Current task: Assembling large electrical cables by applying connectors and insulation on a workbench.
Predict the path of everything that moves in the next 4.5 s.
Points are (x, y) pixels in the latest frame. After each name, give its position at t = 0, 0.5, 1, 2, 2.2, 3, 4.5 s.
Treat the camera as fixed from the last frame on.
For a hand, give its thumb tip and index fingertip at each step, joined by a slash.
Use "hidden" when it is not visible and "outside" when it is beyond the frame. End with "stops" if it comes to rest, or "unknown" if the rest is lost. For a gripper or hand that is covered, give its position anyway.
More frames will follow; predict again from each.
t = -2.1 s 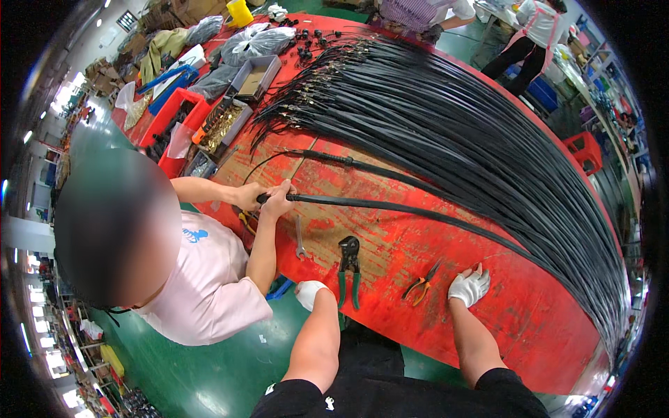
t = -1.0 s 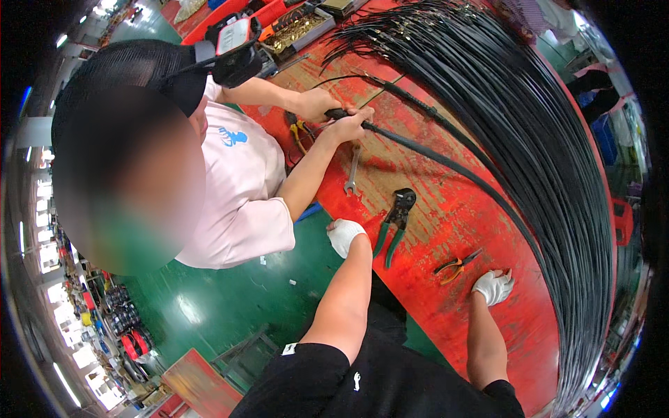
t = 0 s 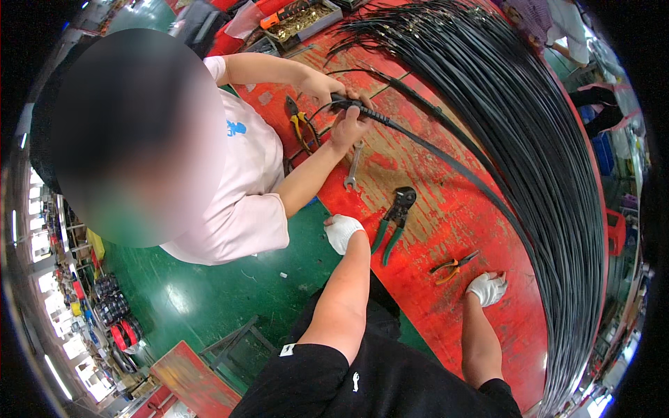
left hand: (326, 222)/(337, 226) (326, 221)/(337, 225) (324, 222)/(338, 225) (402, 193)/(401, 181) (403, 210)/(403, 202) (520, 167)/(524, 176) (317, 215)/(322, 218)

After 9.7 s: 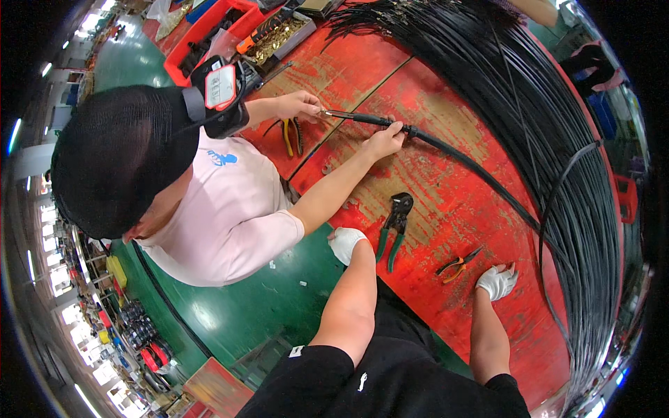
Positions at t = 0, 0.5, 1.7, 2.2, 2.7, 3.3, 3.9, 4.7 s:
left hand: (330, 238)/(342, 239) (332, 237)/(342, 239) (328, 241)/(339, 243) (386, 252)/(384, 249) (327, 233)/(334, 232) (328, 238)/(339, 241) stops

